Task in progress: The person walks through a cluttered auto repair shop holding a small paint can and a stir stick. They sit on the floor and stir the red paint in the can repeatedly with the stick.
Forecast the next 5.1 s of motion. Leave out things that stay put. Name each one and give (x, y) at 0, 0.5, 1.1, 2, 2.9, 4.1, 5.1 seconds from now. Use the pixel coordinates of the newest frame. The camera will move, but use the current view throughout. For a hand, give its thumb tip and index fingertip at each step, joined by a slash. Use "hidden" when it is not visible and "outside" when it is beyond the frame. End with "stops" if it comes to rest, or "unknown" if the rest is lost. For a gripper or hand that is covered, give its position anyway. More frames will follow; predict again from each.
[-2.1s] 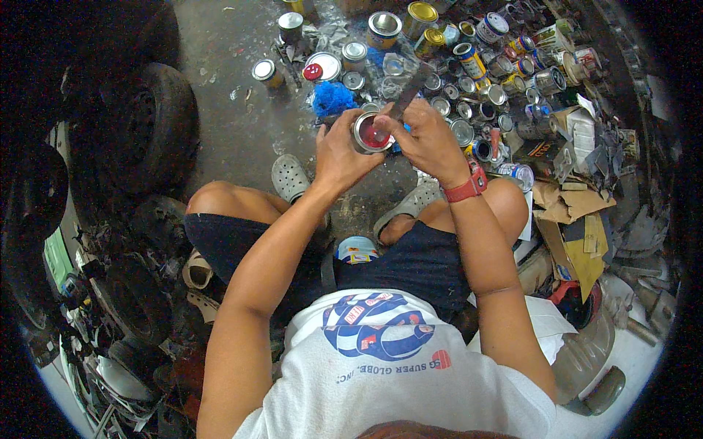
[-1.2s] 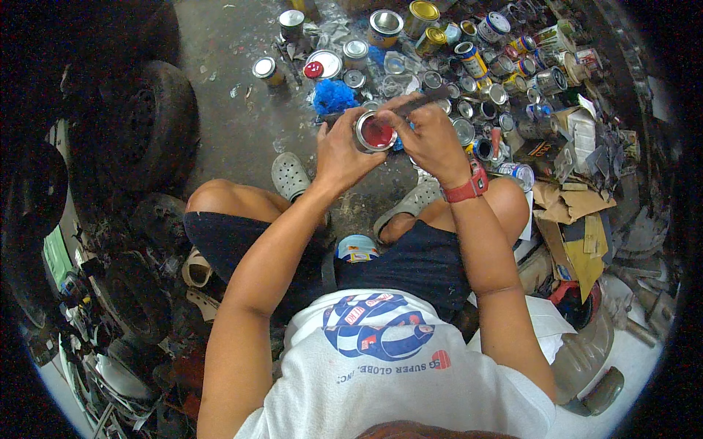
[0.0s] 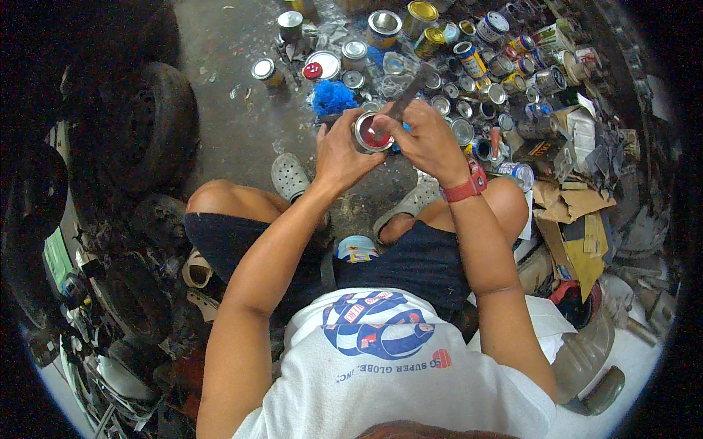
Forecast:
small open can of red paint: (373, 131) (373, 130) (374, 131) (373, 128) (355, 111) (385, 89) (388, 82)
flat metal stir stick: (402, 101) (404, 102) (411, 109) (396, 108) (389, 49) (396, 53) (398, 53)
left hand: (382, 152)/(363, 113) (382, 152)/(363, 112) (382, 151)/(363, 111) (378, 148)/(360, 110) (360, 129)/(331, 95) (411, 341)/(472, 378) (420, 300)/(467, 285)
right hand: (378, 121)/(382, 119) (380, 117)/(383, 116) (380, 118)/(379, 115) (395, 98)/(390, 101) (347, 137)/(385, 87) (371, 108)/(419, 67) (368, 105)/(417, 61)

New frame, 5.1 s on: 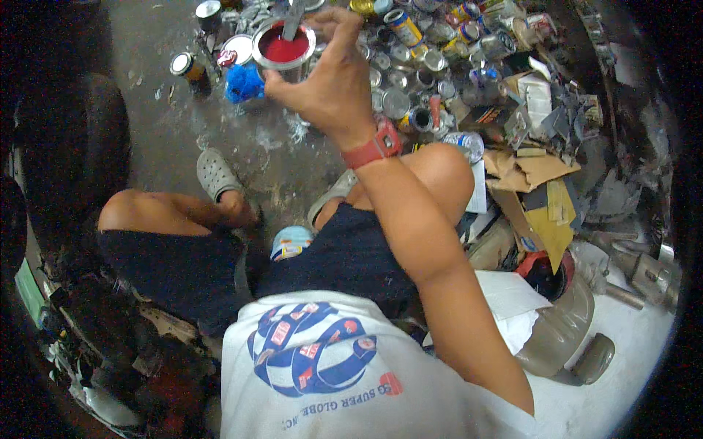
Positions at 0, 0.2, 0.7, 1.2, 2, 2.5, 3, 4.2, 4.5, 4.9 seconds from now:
small open can of red paint: (285, 47) (297, 53) (271, 63) (277, 94) (288, 101) (294, 104) stops
flat metal stir stick: (295, 13) (315, 5) outside (250, 14) (317, 79) (313, 81) (313, 83) (319, 89) (316, 73) (325, 85)
left hand: (330, 305)/(361, 294) (330, 310)/(370, 301) (251, 115)/(242, 54) (292, 121)/(269, 72) (296, 122)/(278, 79) (296, 126)/(280, 82) (298, 126)/(282, 84) stops
right hand: (266, 77)/(318, 18) (282, 78)/(335, 24) (258, 93)/(307, 35) (285, 64)/(304, 31) (287, 86)/(290, 86) (286, 87)/(289, 86) (286, 87)/(288, 88) (285, 93)/(288, 93) (284, 101)/(291, 93) (288, 91)/(291, 89)

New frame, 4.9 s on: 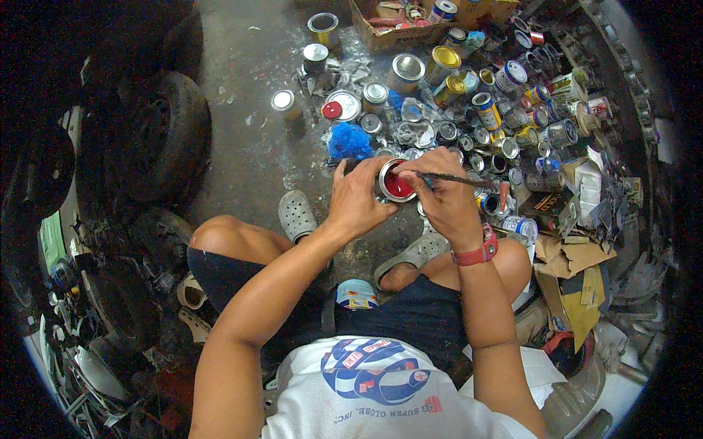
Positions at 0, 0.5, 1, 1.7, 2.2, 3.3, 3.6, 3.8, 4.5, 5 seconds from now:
small open can of red paint: (398, 181) (397, 181) (397, 181) (418, 173) (434, 186) (438, 194) stops
flat metal stir stick: (436, 176) (436, 178) (438, 172) (530, 179) (568, 209) (525, 200) (583, 224) (590, 231) (560, 212) (526, 196)
left hand: (397, 202)/(391, 159) (398, 202)/(391, 159) (397, 202)/(389, 159) (420, 203)/(407, 152) (433, 217)/(421, 161) (436, 226)/(430, 168) (434, 220)/(427, 164) (434, 220)/(429, 166) (436, 225)/(428, 164) (433, 225)/(428, 168)
right hand: (407, 174)/(407, 172) (403, 178)/(406, 173) (410, 172)/(410, 168) (538, 162)/(517, 165) (593, 197)/(575, 192) (518, 183)/(501, 187) (602, 207)/(583, 207) (615, 220)/(596, 217) (584, 198)/(566, 197) (532, 183)/(516, 185)

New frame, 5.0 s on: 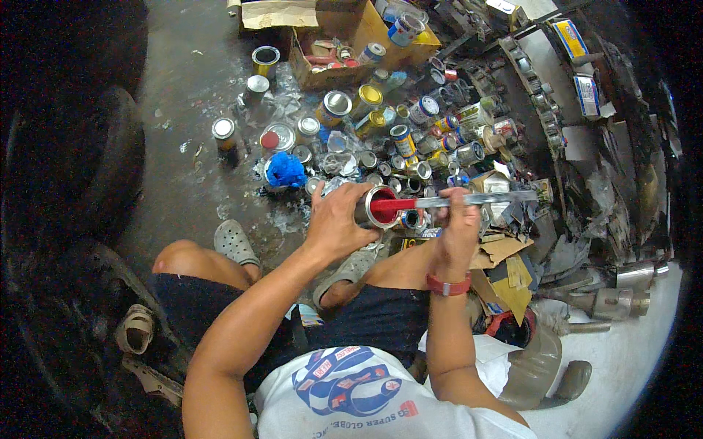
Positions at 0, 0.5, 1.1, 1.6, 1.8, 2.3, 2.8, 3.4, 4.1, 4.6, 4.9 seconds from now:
flat metal stir stick: (453, 200) (498, 208) (451, 199) (493, 208) (458, 201) (488, 205) (474, 202) (492, 206) (451, 200) (504, 210) (476, 204)
right hand: (457, 189)/(444, 193) (509, 194)/(492, 198) (451, 188)/(439, 194) (498, 194)/(480, 198) (450, 189)/(437, 196) (497, 192)/(484, 196) (464, 190)/(450, 197) (498, 193)/(486, 197) (450, 189)/(436, 195) (508, 196)/(494, 200) (461, 192)/(447, 200)

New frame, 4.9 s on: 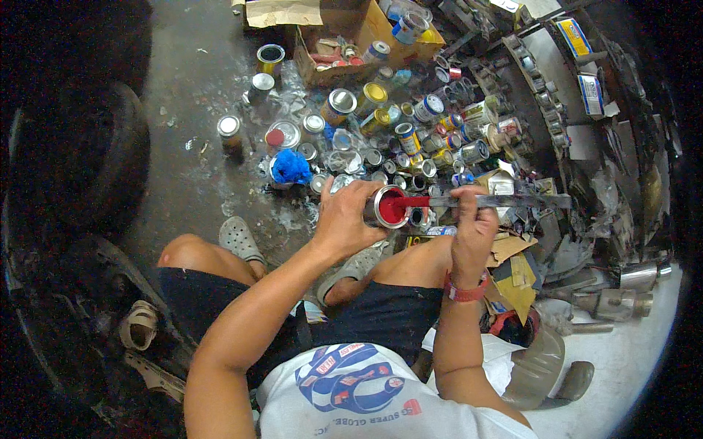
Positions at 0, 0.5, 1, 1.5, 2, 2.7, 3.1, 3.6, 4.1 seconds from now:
small open can of red paint: (388, 207) (387, 208) (383, 209) (335, 205) (307, 210) (303, 205) stops
flat metal stir stick: (481, 201) (451, 201) (429, 195) (349, 185) (317, 187) (310, 196) (310, 199) hidden hidden
left hand: (388, 233)/(382, 186) (387, 234)/(381, 187) (379, 232)/(375, 187) (326, 222)/(318, 188) (299, 229)/(291, 203) (301, 224)/(286, 205) (295, 231)/(272, 216) (316, 270)/(300, 264) (255, 262)/(240, 253)
right hand: (466, 189)/(452, 196) (426, 197)/(416, 206) (423, 185)/(403, 194) (420, 238)/(443, 210) (430, 237)/(442, 223) (435, 237)/(444, 227) (421, 254)/(428, 245) (417, 267)/(422, 255) (396, 350)/(391, 315)

